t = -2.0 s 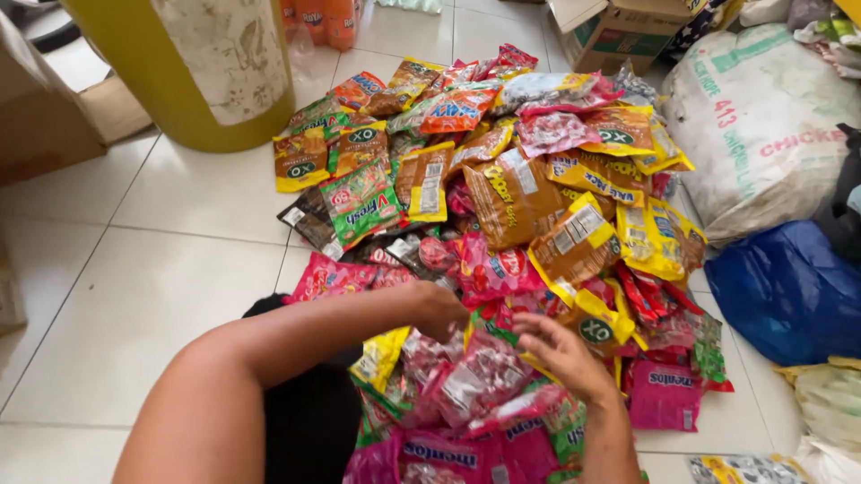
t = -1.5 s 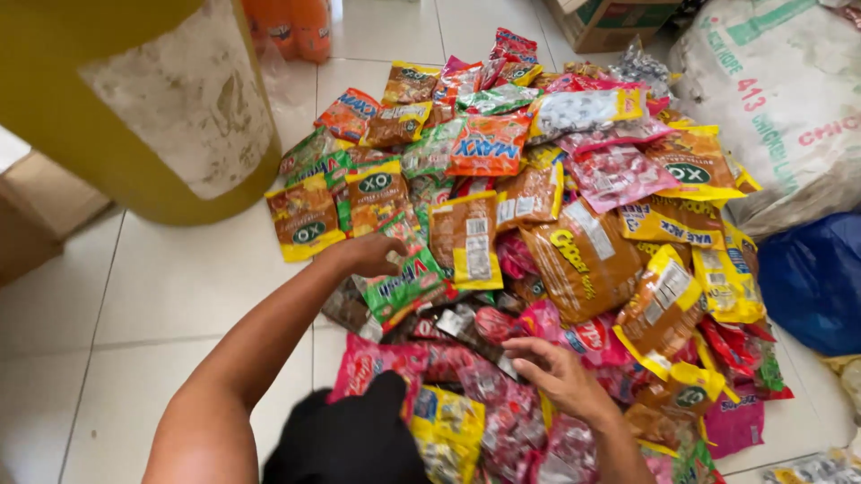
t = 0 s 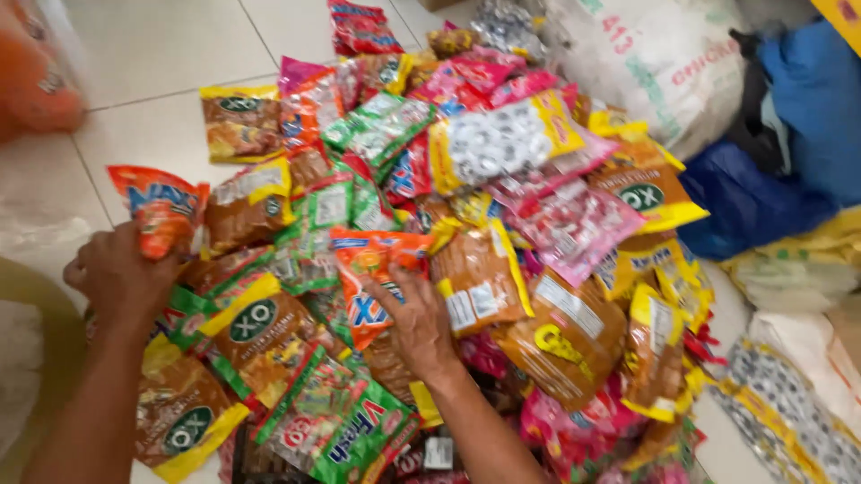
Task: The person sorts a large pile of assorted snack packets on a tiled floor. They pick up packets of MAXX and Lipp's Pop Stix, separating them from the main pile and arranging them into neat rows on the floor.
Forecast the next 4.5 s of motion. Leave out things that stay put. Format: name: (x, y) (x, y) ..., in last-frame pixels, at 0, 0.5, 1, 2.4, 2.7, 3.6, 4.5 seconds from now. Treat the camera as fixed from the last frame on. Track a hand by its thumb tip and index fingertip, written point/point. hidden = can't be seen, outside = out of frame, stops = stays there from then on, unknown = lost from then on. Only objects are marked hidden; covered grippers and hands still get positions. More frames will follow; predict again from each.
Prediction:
orange MAXX candy packet: (159, 207) (386, 415) outside hidden hidden hidden hidden
orange MAXX candy packet: (377, 278) (527, 433) outside hidden hidden hidden hidden
orange MAXX candy packet: (316, 108) (316, 108) (316, 108) (316, 108) (316, 108) (341, 111) (310, 163)
green V Fresh packet: (381, 129) (381, 129) (381, 129) (381, 129) (381, 129) (381, 129) (386, 240)
right hand: (404, 314)/(369, 278) outside/(507, 471) outside outside outside (401, 203)/(399, 183) (346, 316)/(363, 296)

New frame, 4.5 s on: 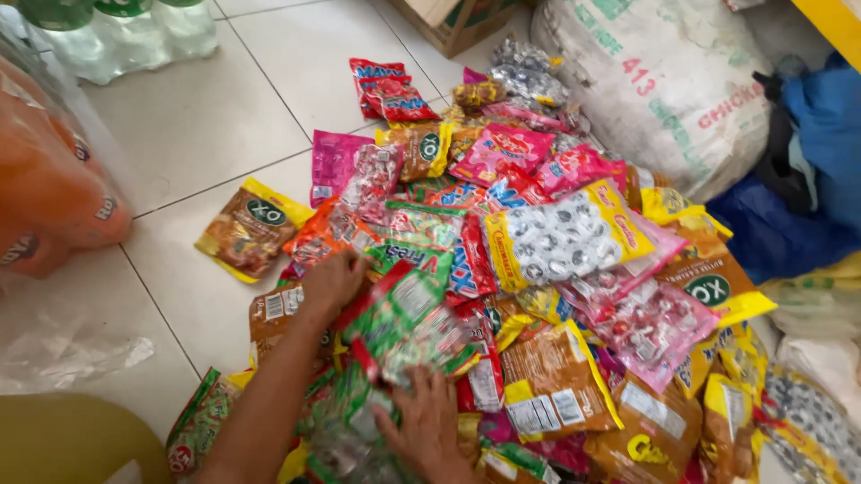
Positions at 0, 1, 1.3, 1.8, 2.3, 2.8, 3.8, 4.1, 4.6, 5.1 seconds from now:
orange MAXX candy packet: (327, 237) (435, 436) (470, 475) outside outside outside stops
brown and yellow candy packet: (554, 383) (554, 383) (554, 383) (554, 383) (554, 383) (554, 383) (619, 413) (576, 380) outside outside
green V Fresh packet: (410, 327) (394, 352) (389, 360) (389, 360) (389, 360) (389, 360) (389, 360) (389, 360) (389, 360) hidden
red MAXX candy packet: (479, 360) (479, 360) (479, 360) (479, 360) (479, 360) (479, 360) (479, 360) (479, 360) (479, 360) (464, 332)
left hand: (366, 258)/(352, 261) (396, 452)/(409, 435) outside/(425, 422) outside outside outside (584, 440)/(608, 375) (531, 430)/(555, 364) outside/(492, 468) (470, 377)/(489, 331)
right hand: (375, 417)/(389, 389) (474, 422)/(434, 410) (482, 482)/(468, 456) outside outside outside outside (551, 462)/(554, 430) (486, 433)/(474, 406) (455, 451)/(444, 445)

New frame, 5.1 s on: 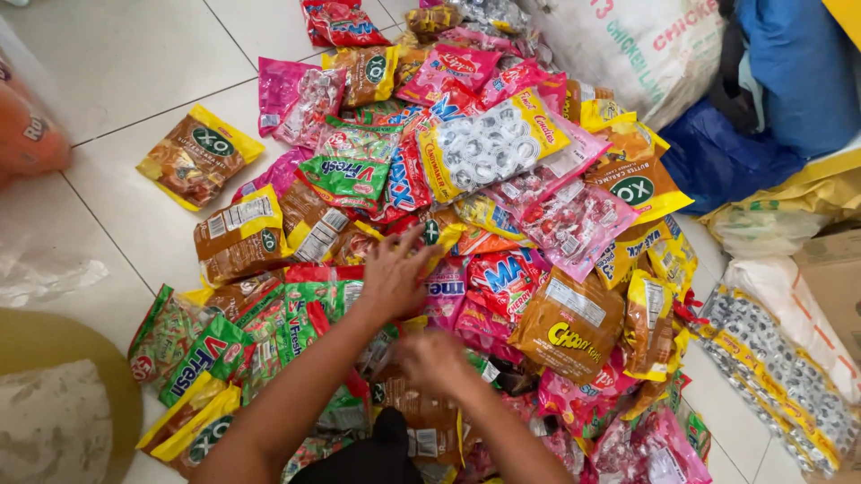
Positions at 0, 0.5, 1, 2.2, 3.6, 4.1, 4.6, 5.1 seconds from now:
orange MAXX candy packet: (482, 242) hidden hidden (445, 377) outside outside outside outside
brown Chooey toffee bag: (570, 325) (570, 325) (570, 325) (570, 325) (570, 325) (570, 325) (549, 453) (549, 445)
red MAXX candy packet: (403, 234) (388, 218) (356, 219) (328, 247) stops
left hand: (421, 288)/(437, 246) (413, 258)/(432, 241) (399, 256)/(406, 222) (435, 344)/(419, 317) outside outside outside (435, 326)/(431, 320)
right hand: (406, 350)/(397, 346) (469, 231)/(466, 226) (449, 238)/(446, 205) (486, 415)/(481, 406) outside outside outside (529, 457)/(514, 434)

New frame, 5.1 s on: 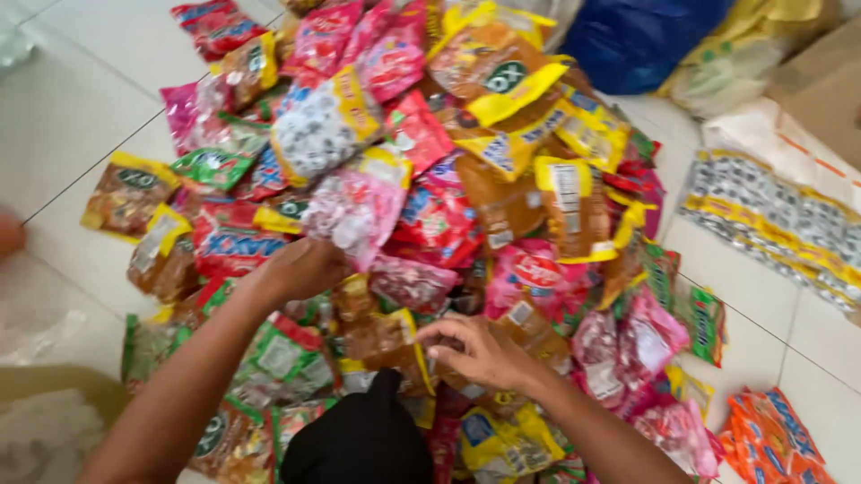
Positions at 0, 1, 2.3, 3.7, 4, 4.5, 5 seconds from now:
orange MAXX candy packet: hidden (307, 306) (345, 290) (473, 341) (545, 371) (716, 460) outside
left hand: (345, 274)/(346, 272) (319, 375)/(317, 363) (320, 307)/(320, 289) (428, 373)/(442, 329) (459, 378)/(474, 345) (654, 480)/(649, 455) outside/(772, 477)
right hand: (432, 351)/(422, 338) (338, 322)/(349, 301) (381, 324)/(422, 283) (487, 380)/(484, 351) (567, 408)/(554, 380) outside/(702, 465) outside

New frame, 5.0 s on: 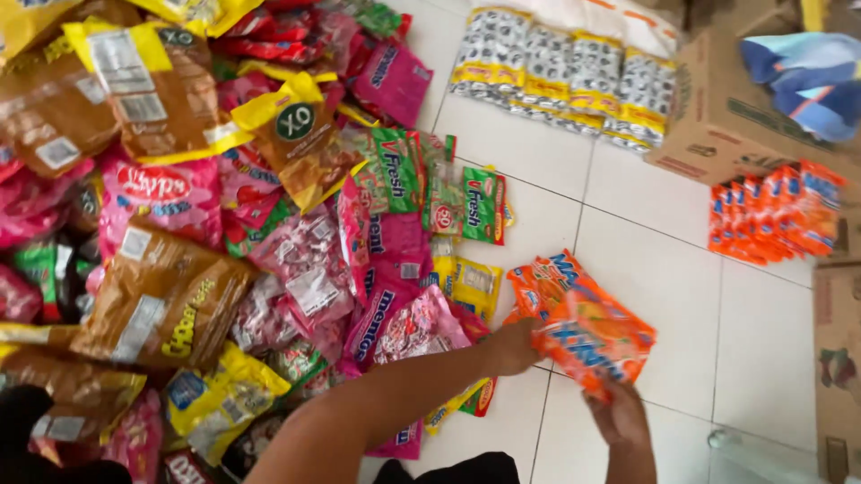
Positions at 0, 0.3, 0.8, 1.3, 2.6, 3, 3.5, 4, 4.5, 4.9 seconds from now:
orange MAXX candy packet: (596, 343) (597, 286) stops
brown Chooey toffee bag: (164, 298) (164, 298) (182, 291) (113, 414) hidden hidden hidden hidden hidden hidden
clear pink candy packet: (304, 266) (304, 266) (304, 266) (291, 270) (319, 340) (329, 333) (299, 330) hidden hidden hidden
left hand: (538, 355)/(535, 328) (471, 389)/(474, 380) (218, 311)/(248, 270) (121, 417)/(120, 386) (308, 343)/(320, 322) (306, 350)/(314, 338) (294, 366)/(299, 351) (525, 358)/(509, 354) (536, 322)/(521, 317) (536, 334)/(533, 327)
right hand: (598, 372)/(602, 359) (591, 351)/(617, 343) (355, 331)/(345, 297) (255, 364)/(206, 299) (281, 481)/(281, 458) (347, 435)/(337, 399) (479, 382)/(474, 360) (572, 388)/(593, 359) (582, 312)/(594, 280) (569, 363)/(571, 344)

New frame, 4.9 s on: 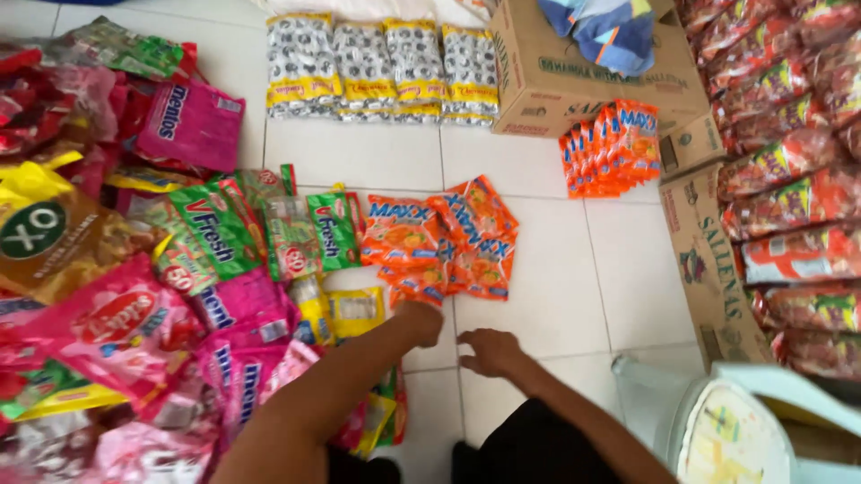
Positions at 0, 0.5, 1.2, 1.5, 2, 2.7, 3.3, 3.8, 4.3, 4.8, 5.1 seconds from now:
orange MAXX candy packet: (474, 215) (474, 215) (468, 206) (473, 219) (529, 180) (544, 177) (534, 176) stops
orange MAXX candy packet: (482, 266) (482, 266) (482, 266) (482, 266) (482, 266) (482, 266) (482, 266) (476, 265) (505, 245) (517, 216) (523, 196)
left hand: (428, 340)/(425, 333) (409, 387)/(408, 377) (491, 295)/(487, 291) (494, 253)/(493, 264) (514, 211)/(505, 207) (525, 194)/(517, 185) (491, 208)/(475, 192) (474, 267)/(459, 247) (492, 263)/(463, 248) (507, 226)/(494, 225) (509, 205)/(500, 198)
right hand: (463, 360)/(464, 339) (439, 356)/(435, 343) (464, 210)/(466, 172) (472, 211)/(473, 192) (550, 202)/(550, 195) (557, 216)/(555, 217) (561, 220)/(554, 217) (491, 286)/(490, 286) (518, 250)/(525, 243) (559, 233)/(539, 227) (546, 224)/(544, 218)

